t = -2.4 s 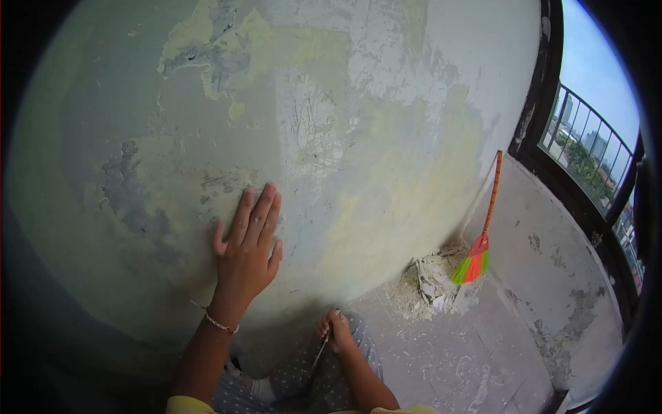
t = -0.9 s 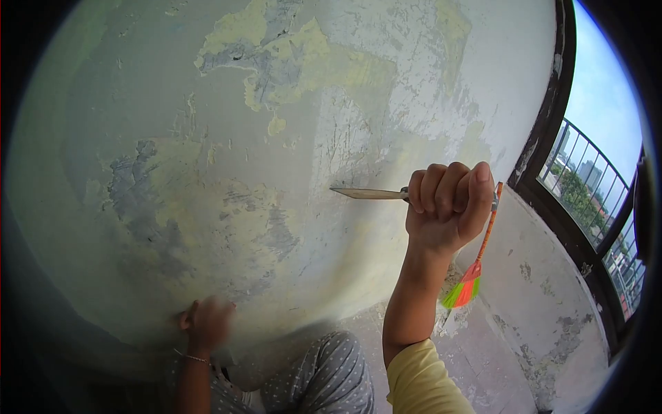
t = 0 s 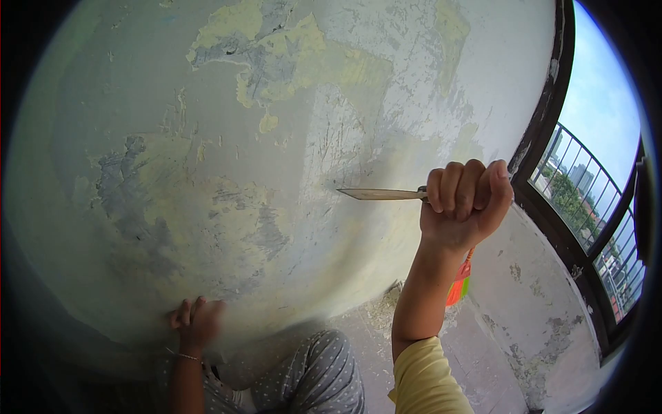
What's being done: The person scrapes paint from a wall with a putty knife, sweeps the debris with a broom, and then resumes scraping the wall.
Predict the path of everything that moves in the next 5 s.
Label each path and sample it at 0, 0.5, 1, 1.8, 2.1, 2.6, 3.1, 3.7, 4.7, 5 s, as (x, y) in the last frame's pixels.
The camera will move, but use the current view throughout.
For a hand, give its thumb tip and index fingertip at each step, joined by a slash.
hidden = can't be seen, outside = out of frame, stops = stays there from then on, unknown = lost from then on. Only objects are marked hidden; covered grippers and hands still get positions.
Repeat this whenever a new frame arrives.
putty knife with dark handle: (414, 195) (451, 189) (391, 194) (403, 201) (394, 201) (413, 207) (449, 221) (418, 198) (399, 194) (388, 199)
right hand: (507, 167)/(484, 207) (528, 170)/(502, 208) (479, 167)/(458, 207) (492, 188)/(466, 221) (473, 181)/(453, 215) (502, 202)/(477, 231) (525, 227)/(497, 247) (502, 180)/(478, 213) (481, 160)/(462, 199) (458, 162)/(442, 204)

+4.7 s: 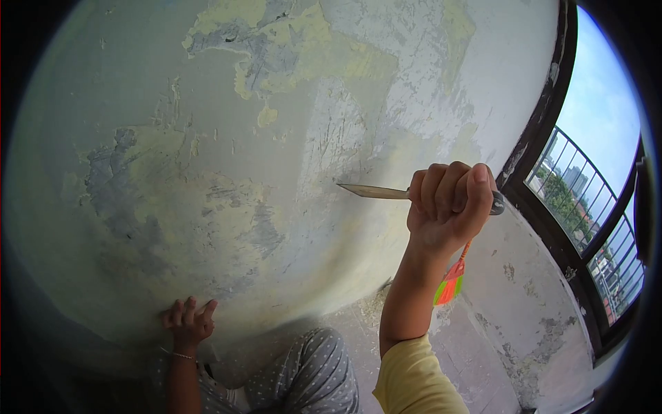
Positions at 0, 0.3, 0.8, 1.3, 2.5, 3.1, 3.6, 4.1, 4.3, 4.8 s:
putty knife with dark handle: (402, 195) (392, 199) (404, 201) (402, 210) (399, 206) (433, 229) (385, 204) (392, 211) (401, 207) (377, 214)
right hand: (488, 163)/(466, 201) (466, 164)/(447, 206) (495, 168)/(474, 220) (487, 192)/(465, 231) (476, 194)/(455, 229) (520, 236)/(490, 259) (474, 193)/(446, 226) (479, 189)/(459, 224) (490, 200)/(463, 226) (461, 197)/(440, 231)

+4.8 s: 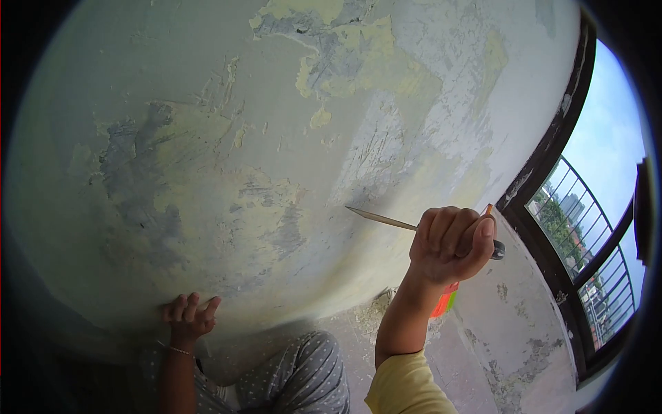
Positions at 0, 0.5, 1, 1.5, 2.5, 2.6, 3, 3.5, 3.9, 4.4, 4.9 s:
putty knife with dark handle: (412, 228) (433, 260) (446, 245) (331, 255) (380, 297) (333, 271) (334, 281) (238, 296) (261, 273) (276, 305) (263, 286)
left hand: (212, 314)/(215, 297) (210, 313)/(214, 297) (211, 314)/(215, 298) (210, 313)/(216, 297) (213, 314)/(216, 297) (212, 314)/(216, 297) (210, 312)/(216, 297) (157, 334)/(156, 322) (144, 347)/(143, 340) (144, 354)/(143, 351) (158, 337)/(157, 333)
right hand: (490, 220)/(466, 249) (520, 269)/(488, 289) (528, 264)/(495, 283) (397, 233)/(385, 261) (458, 341)/(433, 334) (398, 290)/(389, 301) (427, 336)/(403, 334) (317, 324)/(329, 320) (297, 216)/(309, 254) (363, 314)/(353, 329) (310, 265)/(313, 294)

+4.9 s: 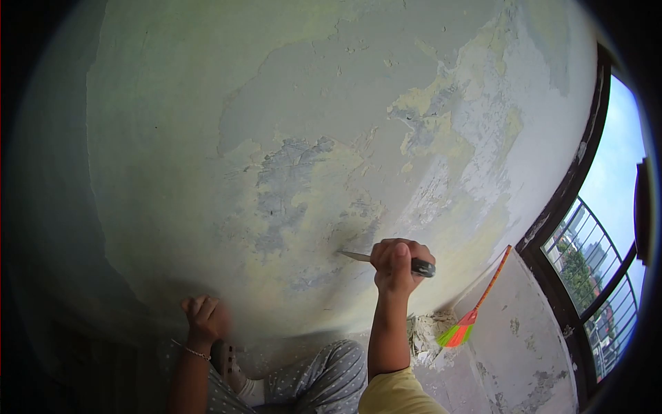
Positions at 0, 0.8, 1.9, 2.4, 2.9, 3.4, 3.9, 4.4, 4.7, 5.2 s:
putty knife with dark handle: (369, 259) (394, 255) (380, 240) (360, 303) (333, 345) stops
left hand: (226, 314)/(223, 311) (265, 298)/(262, 298) (264, 300)/(259, 300) (265, 299)/(260, 299) (258, 304)/(256, 305) (260, 306)/(258, 306) (290, 318)/(306, 299) (246, 286)/(228, 260) (243, 289)/(213, 263) (247, 293)/(234, 269)
right hand: (405, 243)/(395, 268) (442, 252)/(431, 274) (437, 223)/(418, 242) (400, 291)/(387, 310) (350, 326)/(348, 333) stops

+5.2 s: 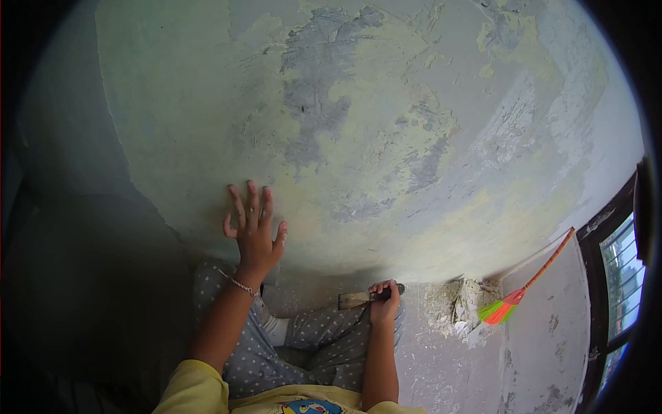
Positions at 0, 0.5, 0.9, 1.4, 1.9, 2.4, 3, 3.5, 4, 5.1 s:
putty knife with dark handle: (369, 297) (342, 272) (271, 266) (225, 230) (175, 208) (157, 209) (152, 209) (158, 211) (155, 217) (159, 217)
left hand: (276, 217)/(263, 187) (212, 196)/(181, 182) (170, 188)/(154, 199) (193, 189)/(170, 201) (173, 199)/(166, 213) (165, 198)/(165, 215) (164, 198)/(165, 214) (166, 198)/(166, 214) (167, 197)/(168, 213) (175, 200)/(169, 214)
right hand: (390, 280)/(387, 285) (394, 258)/(385, 269) (310, 257)/(310, 269) (252, 231)/(252, 246) (178, 201)/(194, 208) (152, 218)/(175, 215) (143, 238)/(166, 225) (146, 261)/(170, 234) (144, 245)/(165, 243) (147, 234)/(173, 243)

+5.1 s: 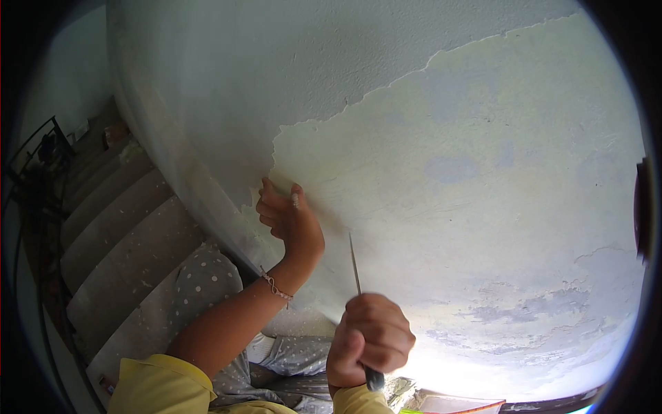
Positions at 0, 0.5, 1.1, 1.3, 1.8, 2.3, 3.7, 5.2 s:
putty knife with dark handle: (360, 293) (370, 284) (385, 296) (368, 294) (378, 285) (369, 296) (368, 285) (354, 264)
right hand: (355, 331)/(360, 339) (375, 326)/(376, 335) (392, 329)/(388, 343) (366, 335)/(369, 345) (387, 315)/(385, 331) (372, 338)/(377, 346) (369, 312)/(372, 330) (352, 279)/(361, 305)

